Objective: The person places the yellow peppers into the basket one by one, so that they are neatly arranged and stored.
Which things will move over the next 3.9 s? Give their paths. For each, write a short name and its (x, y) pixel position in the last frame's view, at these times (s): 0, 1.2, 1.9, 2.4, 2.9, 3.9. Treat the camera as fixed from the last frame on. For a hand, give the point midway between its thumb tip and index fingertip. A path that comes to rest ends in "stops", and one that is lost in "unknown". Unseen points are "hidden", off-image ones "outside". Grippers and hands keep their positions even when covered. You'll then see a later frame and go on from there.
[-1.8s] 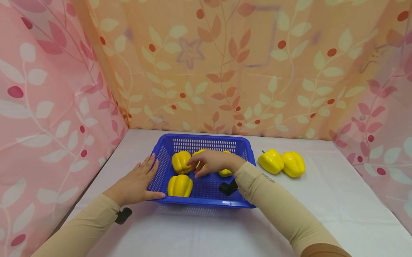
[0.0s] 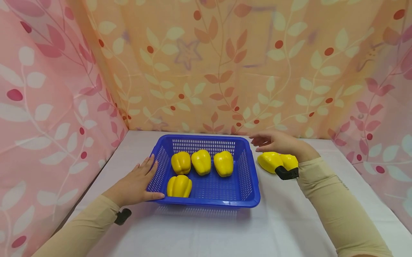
right hand: (252, 145) (287, 149) (290, 156) (291, 159) (294, 162) (294, 163)

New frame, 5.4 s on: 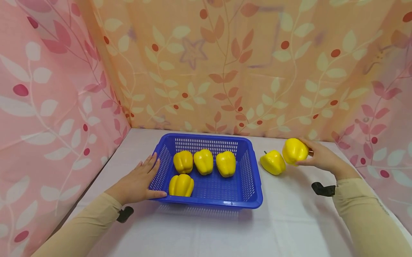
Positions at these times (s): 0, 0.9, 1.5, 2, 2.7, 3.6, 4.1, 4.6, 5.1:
yellow bell pepper: (295, 151) (268, 143) (243, 146) (229, 150) (214, 165) (207, 177) (207, 182) (208, 185) (209, 186)
right hand: (297, 150) (269, 141) (243, 145) (230, 149) (214, 162) (206, 175) (206, 181) (206, 185) (209, 185)

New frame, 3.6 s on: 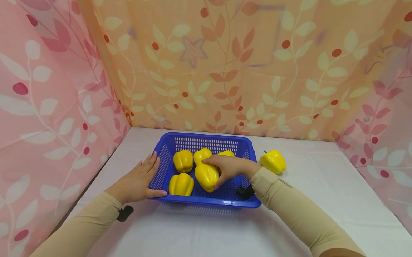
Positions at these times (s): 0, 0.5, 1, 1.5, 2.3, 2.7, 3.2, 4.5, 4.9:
yellow bell pepper: (207, 176) (207, 182) (208, 185) (209, 186) (205, 185) stops
right hand: (206, 175) (206, 180) (206, 184) (209, 185) (208, 182) (207, 180) (210, 176) (247, 144) (262, 144)

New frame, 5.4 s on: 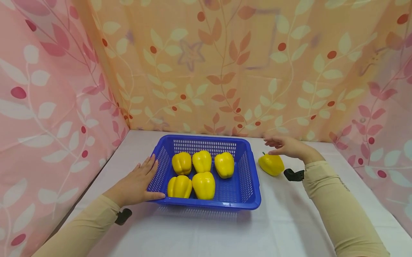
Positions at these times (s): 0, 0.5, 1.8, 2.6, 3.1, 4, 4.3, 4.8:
yellow bell pepper: (271, 164) (271, 164) (271, 165) (272, 164) (273, 162) (268, 148) (263, 147) (247, 154)
right hand: (266, 148) (269, 153) (274, 163) (275, 163) (276, 161) (268, 148) (265, 145) (246, 152)

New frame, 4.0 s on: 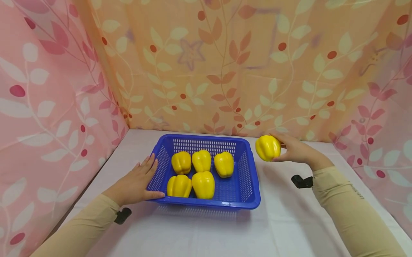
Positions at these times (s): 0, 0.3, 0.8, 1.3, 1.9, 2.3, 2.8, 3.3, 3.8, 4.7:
yellow bell pepper: (268, 148) (262, 146) (246, 154) (232, 162) (225, 171) (224, 174) (225, 180) (224, 181) (222, 187) hidden
right hand: (268, 147) (264, 145) (246, 151) (234, 160) (225, 169) (224, 172) (225, 179) (224, 179) (221, 186) unknown

